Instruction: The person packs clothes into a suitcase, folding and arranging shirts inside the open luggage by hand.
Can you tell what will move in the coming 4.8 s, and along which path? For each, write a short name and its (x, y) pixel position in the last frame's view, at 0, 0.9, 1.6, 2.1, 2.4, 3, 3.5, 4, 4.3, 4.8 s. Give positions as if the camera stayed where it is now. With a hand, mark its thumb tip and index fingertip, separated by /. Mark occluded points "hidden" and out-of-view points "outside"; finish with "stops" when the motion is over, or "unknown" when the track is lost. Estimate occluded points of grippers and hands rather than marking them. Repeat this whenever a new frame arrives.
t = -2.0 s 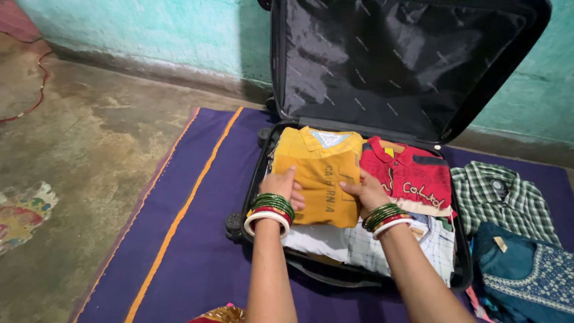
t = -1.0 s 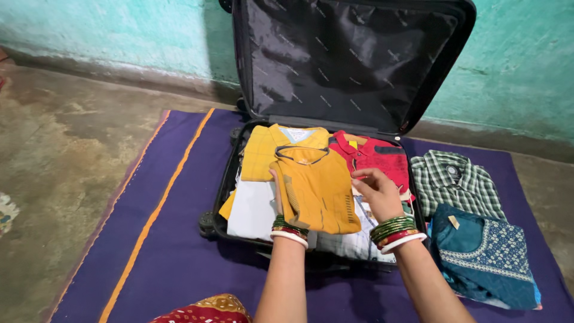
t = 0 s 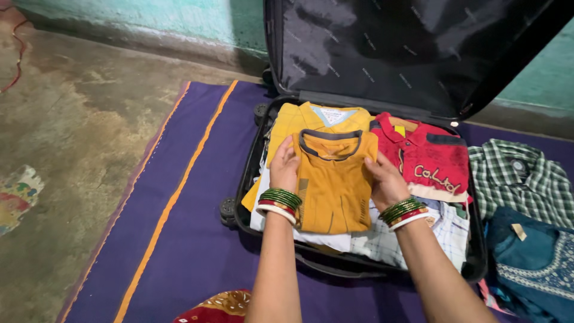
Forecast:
left hand: (299, 156)/(294, 134) (308, 151)/(303, 154) (296, 144)/(291, 132) (302, 140)/(291, 133) (305, 133)/(292, 135) (298, 147)/(284, 149) (307, 191)/(288, 181) (308, 208)/(301, 207) (299, 212)/(296, 214) (292, 215)/(289, 214)
right hand: (367, 158)/(358, 146) (361, 154)/(365, 142) (361, 143)/(366, 125) (359, 149)/(364, 134) (350, 151)/(351, 135) (348, 157)/(348, 142) (353, 209)/(360, 179) (367, 214)/(370, 211) (369, 220)/(368, 209) (367, 222)/(365, 220)

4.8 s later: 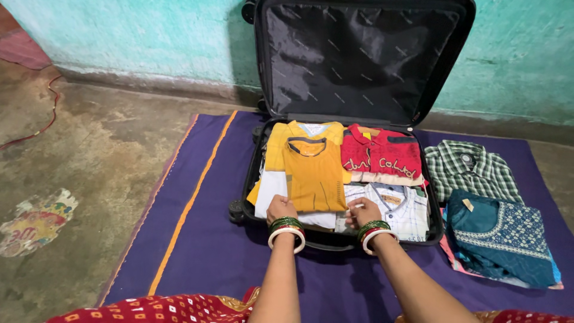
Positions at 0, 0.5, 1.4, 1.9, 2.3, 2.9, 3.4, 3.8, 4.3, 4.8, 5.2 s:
mustard yellow T-shirt with dark collar: (316, 175) (318, 178) (318, 176) (317, 169) (317, 169) (325, 172) (342, 188) (362, 191) (386, 188) (449, 191) (487, 195)
left hand: (289, 202)/(287, 201) (294, 203)/(291, 207) (303, 200)/(293, 210) (307, 186)/(310, 190) (306, 188)/(311, 189) (318, 188)/(331, 179) (315, 174)/(334, 161) (321, 179)/(339, 164) (338, 166)/(362, 155) (415, 162)/(433, 157) (467, 179)/(464, 167)
right hand: (351, 206)/(349, 205) (346, 207)/(345, 210) (345, 199)/(353, 196) (329, 187)/(341, 181) (323, 190)/(336, 173) (337, 193)/(347, 168) (374, 212)/(373, 177) (406, 213)/(399, 177) (435, 197)/(428, 168) (500, 194)/(488, 165) (533, 188)/(518, 164)

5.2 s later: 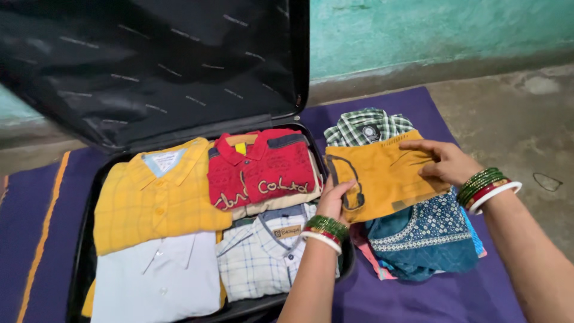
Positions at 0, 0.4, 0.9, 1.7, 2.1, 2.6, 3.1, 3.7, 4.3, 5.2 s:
mustard yellow T-shirt with dark collar: (387, 177) (401, 152) (398, 151) (388, 157) stops
left hand: (351, 181)/(348, 163) (370, 159)/(367, 141) (373, 156)/(365, 140) (388, 161)/(375, 130) (396, 171)/(380, 147) (393, 180)/(383, 155) (351, 215)/(340, 179) (256, 281)/(240, 238) (246, 284)/(231, 250) (251, 230)/(249, 218)
right hand: (421, 172)/(401, 145) (439, 145)/(420, 118) (431, 149)/(419, 121) (415, 154)/(419, 126) (398, 157)/(401, 137) (401, 163)/(402, 146) (375, 192)/(366, 166) (286, 275)/(270, 237) (250, 285)/(238, 262) (251, 211)/(240, 179)

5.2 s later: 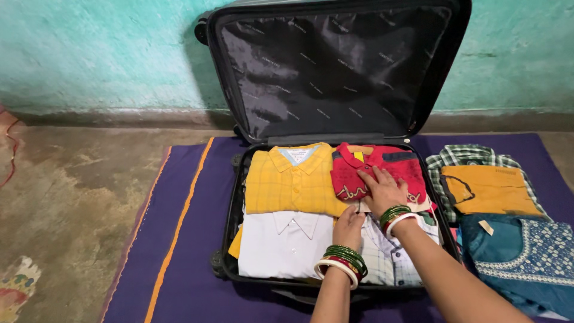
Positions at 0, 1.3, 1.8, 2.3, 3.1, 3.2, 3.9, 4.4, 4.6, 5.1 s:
red collared shirt with lettering: (378, 175) (355, 232) (347, 222) (345, 211) (372, 223) (374, 222) (366, 223) (373, 216) (372, 214) (383, 218)
left hand: (362, 214)/(356, 206) (310, 210)/(328, 203) (330, 200)/(339, 198) (299, 193)/(307, 179) (335, 199)/(342, 195) (354, 204)/(359, 193) (339, 208)/(335, 206) (355, 220)/(361, 218) (359, 220)/(362, 215) (339, 205)/(345, 196)
right hand: (366, 198)/(361, 171) (378, 196)/(373, 196) (348, 215)/(362, 191) (393, 213)/(390, 197) (359, 200)/(359, 198) (356, 202)/(353, 199) (395, 209)/(387, 201) (355, 211)/(360, 198) (365, 210)/(376, 200) (417, 205)/(419, 193)

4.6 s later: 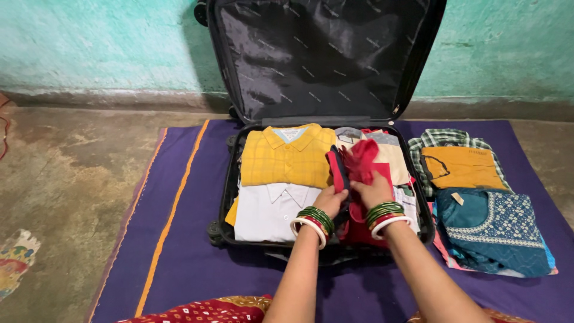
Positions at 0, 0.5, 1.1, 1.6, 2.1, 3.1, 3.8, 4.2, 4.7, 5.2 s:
red collared shirt with lettering: (359, 188) (369, 191) (348, 161) (333, 189) stops
left hand: (346, 192)/(350, 188) (329, 177)/(335, 170) (265, 136)/(271, 127) (239, 173)/(233, 167) (345, 187)/(337, 171) (285, 187)/(280, 191) (301, 169)/(297, 155) (320, 184)/(310, 165) (322, 188)/(309, 164) (327, 191)/(309, 164)
right hand: (352, 183)/(362, 175) (398, 178)/(400, 168) (414, 149)/(416, 134) (432, 187)/(433, 171) (365, 188)/(369, 168) (354, 198)/(356, 176) (352, 199)/(357, 176) (376, 192)/(383, 174) (399, 193)/(415, 174) (359, 201)/(361, 179)

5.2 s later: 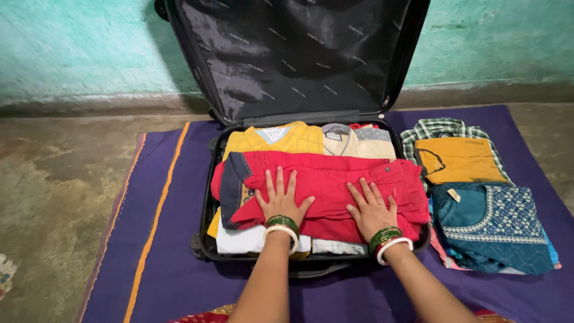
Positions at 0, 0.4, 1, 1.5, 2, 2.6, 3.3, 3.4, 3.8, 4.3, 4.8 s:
red collared shirt with lettering: (320, 193) (320, 193) (320, 193) (319, 192) (318, 192) (317, 196) (291, 191) (288, 190) (287, 192) (289, 192) (308, 190)
left hand: (313, 198)/(292, 170) (317, 199)/(294, 168) (315, 201)/(294, 169) (315, 198)/(294, 168) (315, 198)/(294, 168) (317, 196)/(297, 170) (305, 176)/(326, 178) (301, 176)/(323, 177) (295, 174)/(324, 173) (322, 173)/(328, 175) (370, 164)/(393, 180)
right hand: (348, 207)/(349, 183) (350, 208)/(351, 184) (351, 193)/(359, 170) (400, 178)/(423, 165) (409, 190)/(423, 178) (410, 203)/(407, 181) (341, 197)/(340, 175) (328, 200)/(325, 175) (352, 183)/(344, 163) (333, 203)/(345, 185) (386, 174)/(387, 172)

